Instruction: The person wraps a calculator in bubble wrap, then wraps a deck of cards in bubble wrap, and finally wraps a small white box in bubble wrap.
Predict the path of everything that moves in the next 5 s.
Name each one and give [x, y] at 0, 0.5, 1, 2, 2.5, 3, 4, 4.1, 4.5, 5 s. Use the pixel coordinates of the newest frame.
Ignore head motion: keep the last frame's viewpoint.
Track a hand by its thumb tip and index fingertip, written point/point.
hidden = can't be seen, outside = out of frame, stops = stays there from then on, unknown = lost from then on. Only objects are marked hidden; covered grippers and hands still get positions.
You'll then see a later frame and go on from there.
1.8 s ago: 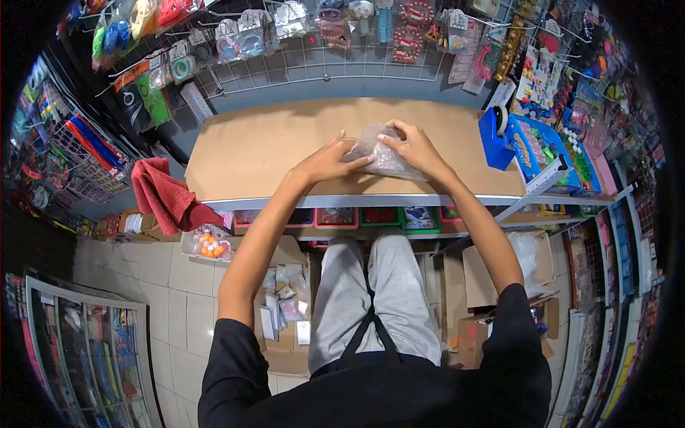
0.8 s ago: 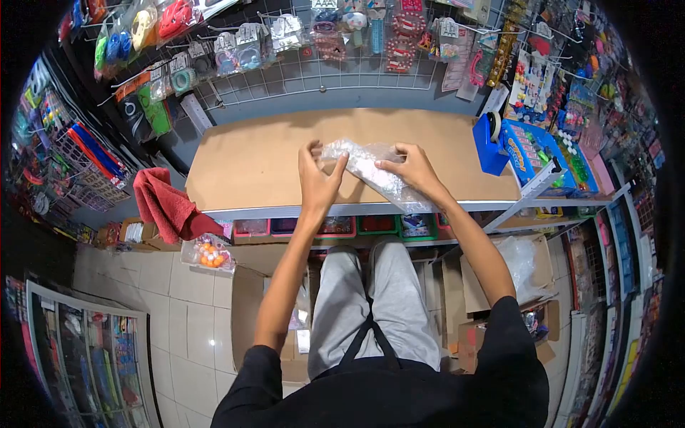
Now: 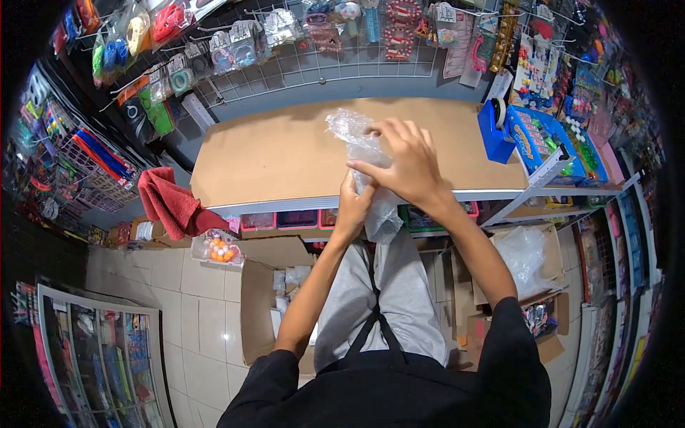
bubble-wrapped deck of cards: [366, 169] [366, 179] [359, 193] [367, 195] [366, 189] [368, 186] [348, 142] stops
left hand: [378, 175]/[372, 163] [370, 178]/[367, 170] [353, 181]/[364, 174] [362, 191]/[370, 182] [354, 190]/[365, 183] [367, 198]/[374, 188] [344, 132]/[349, 134] stops
right hand: [358, 161]/[370, 134] [375, 123]/[378, 117] [374, 195]/[375, 184] [389, 194]/[387, 192] [383, 202]/[383, 198] [378, 210]/[382, 201] [509, 127]/[513, 137] [507, 129]/[511, 140] [505, 133]/[509, 135] [507, 142]/[509, 147]

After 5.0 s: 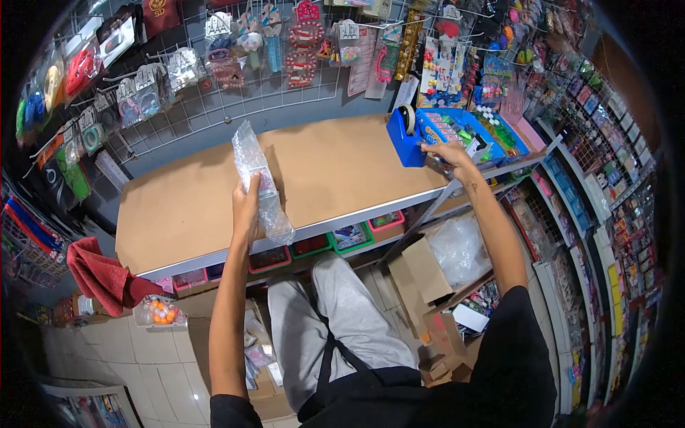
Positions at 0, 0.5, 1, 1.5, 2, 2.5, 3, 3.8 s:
bubble-wrapped deck of cards: [263, 184] [264, 182] [277, 192] [296, 210] [295, 212] [297, 214] [298, 213] [298, 229]
left hand: [256, 173]/[262, 176] [258, 173]/[264, 176] [272, 187]/[276, 179] [294, 207]/[290, 190] [301, 216]/[291, 197] [305, 217]/[301, 199] [307, 220]/[305, 200] [290, 212]/[297, 205]
right hand: [421, 145]/[423, 149] [420, 150]/[422, 152] [376, 178]/[374, 172] [347, 197]/[344, 183] [329, 219]/[321, 211] [317, 227]/[319, 215] [320, 223]/[324, 212] [343, 237]/[332, 210]

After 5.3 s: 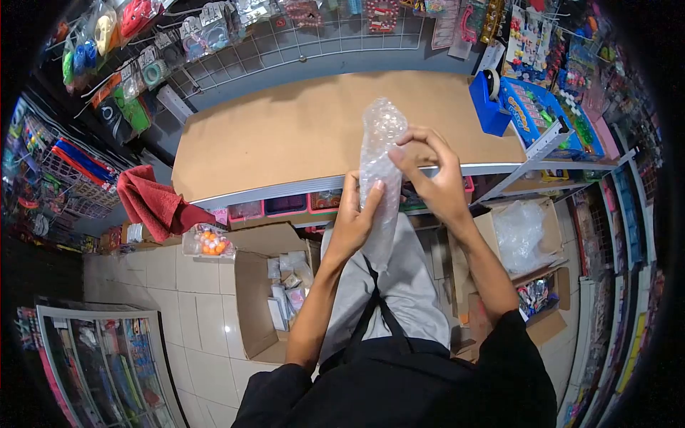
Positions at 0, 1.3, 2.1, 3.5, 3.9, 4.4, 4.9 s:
bubble-wrapped deck of cards: [381, 180] [386, 204] [387, 219] [380, 232] [380, 240] [381, 240] [386, 230]
left hand: [381, 184]/[377, 177] [383, 188]/[390, 178] [374, 190]/[377, 187] [377, 216]/[379, 201] [380, 212]/[385, 220] [385, 208]/[390, 213] [381, 207]/[385, 209]
right hand: [391, 157]/[397, 144] [402, 187]/[398, 178] [398, 193]/[400, 187] [413, 191]/[403, 185] [417, 198]/[407, 191] [402, 194]/[401, 177] [398, 210]/[396, 198]

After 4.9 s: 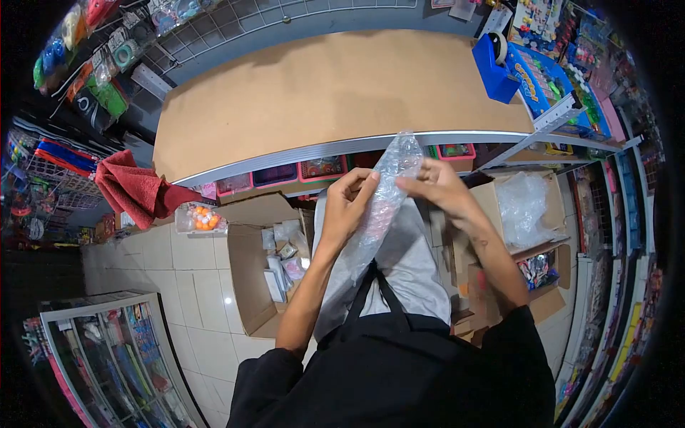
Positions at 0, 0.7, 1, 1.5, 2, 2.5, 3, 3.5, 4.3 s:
bubble-wrapped deck of cards: [383, 203] [385, 213] [382, 215] [377, 225] [380, 228] [376, 220] [378, 220] [379, 207] [381, 198]
left hand: [377, 177]/[382, 179] [379, 199]/[383, 196] [372, 198]/[377, 195] [367, 193]/[376, 190] [372, 200]/[379, 185] [361, 182]/[376, 174] [373, 196]/[374, 181] [373, 203]/[374, 198] [387, 222]/[383, 193]
right hand: [397, 182]/[394, 167] [396, 189]/[386, 171] [401, 205]/[376, 182] [388, 226]/[371, 192] [404, 203]/[399, 181] [401, 240]/[391, 231] [393, 242]/[381, 239] [390, 231]/[383, 215] [388, 209]/[389, 194]

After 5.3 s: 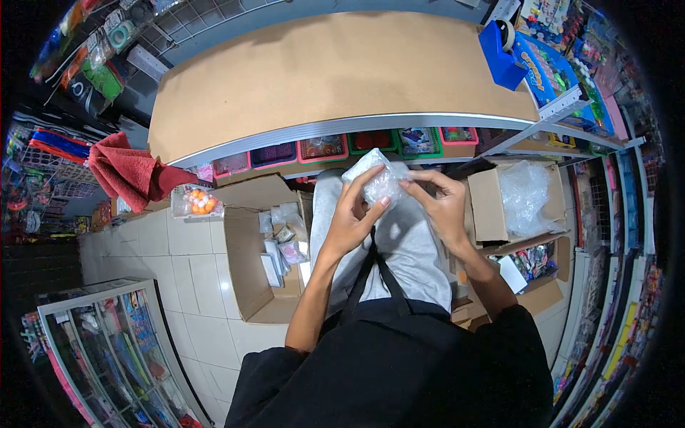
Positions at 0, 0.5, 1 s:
left hand: [386, 201]/[379, 167] [384, 199]/[375, 166] [387, 197]/[349, 157]
right hand: [403, 188]/[405, 176] [394, 174]/[392, 162] [388, 167]/[382, 160]

